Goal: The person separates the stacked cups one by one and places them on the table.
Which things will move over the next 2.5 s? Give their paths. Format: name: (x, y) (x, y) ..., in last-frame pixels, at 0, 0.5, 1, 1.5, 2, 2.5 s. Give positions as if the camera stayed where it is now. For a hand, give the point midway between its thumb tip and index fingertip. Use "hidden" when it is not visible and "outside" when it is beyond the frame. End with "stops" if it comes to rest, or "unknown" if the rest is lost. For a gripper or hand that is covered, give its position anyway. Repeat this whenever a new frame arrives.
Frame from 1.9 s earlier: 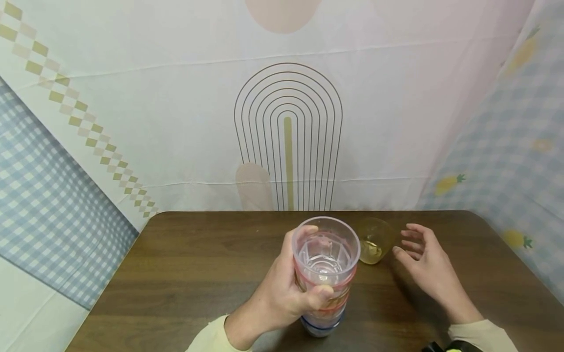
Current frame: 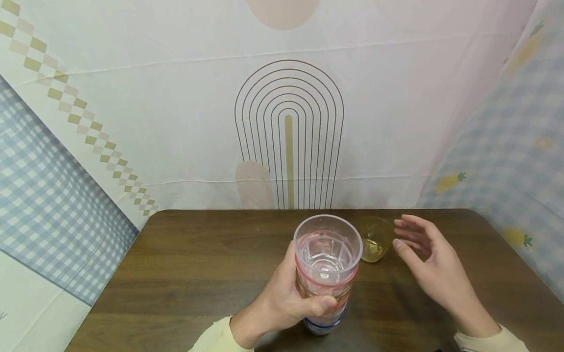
right hand: (399, 228) (392, 228) (383, 231) (374, 234) (366, 239) (352, 242)

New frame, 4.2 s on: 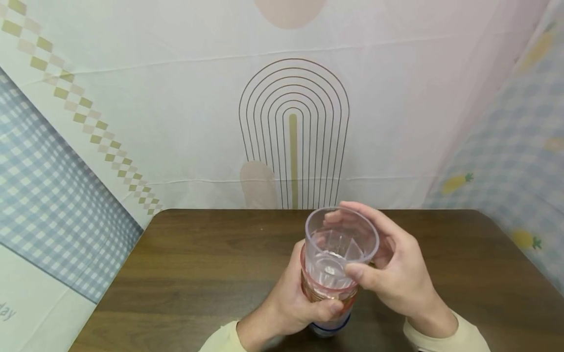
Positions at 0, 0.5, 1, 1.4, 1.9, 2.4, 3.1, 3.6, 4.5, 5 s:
clear faceted cup: hidden (339, 245) (344, 234) (350, 221) (358, 208) (366, 202) (367, 210) (357, 220) (347, 231) (344, 231)

